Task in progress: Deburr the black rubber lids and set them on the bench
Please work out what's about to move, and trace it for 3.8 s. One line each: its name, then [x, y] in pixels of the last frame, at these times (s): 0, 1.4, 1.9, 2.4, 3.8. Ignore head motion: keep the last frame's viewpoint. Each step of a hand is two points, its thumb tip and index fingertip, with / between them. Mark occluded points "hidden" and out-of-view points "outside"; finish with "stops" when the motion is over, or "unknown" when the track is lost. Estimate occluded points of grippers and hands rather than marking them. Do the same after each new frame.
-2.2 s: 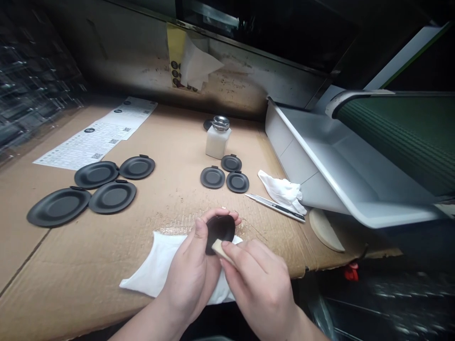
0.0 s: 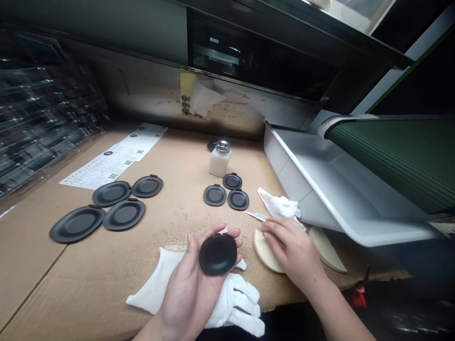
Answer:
metal utility knife: [260, 218] [218, 246] [216, 250] [273, 233] [271, 229]
crumpled white cloth: [280, 205] [280, 205] [280, 205] [280, 205] [260, 194]
left hand: [196, 232]/[221, 226] [204, 236]/[212, 223] [200, 235]/[212, 221] [211, 248]/[217, 225] [203, 233]/[219, 225]
right hand: [267, 235]/[261, 226] [231, 257]/[220, 238] [231, 260]/[218, 243] [274, 237]/[267, 224] [264, 191]/[263, 196]

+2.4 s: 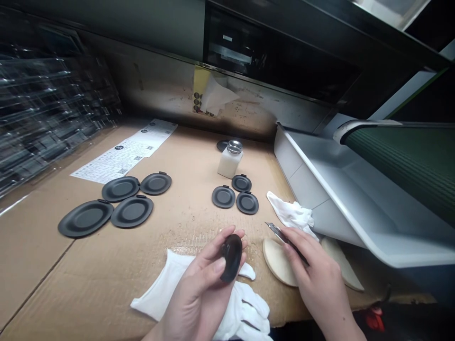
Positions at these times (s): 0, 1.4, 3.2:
crumpled white cloth: [292, 213] [271, 197] [259, 160]
left hand: [223, 255]/[229, 230] [214, 237]/[229, 229] unknown
right hand: [287, 246]/[280, 231] [275, 195]/[273, 200] [241, 142]/[240, 146]

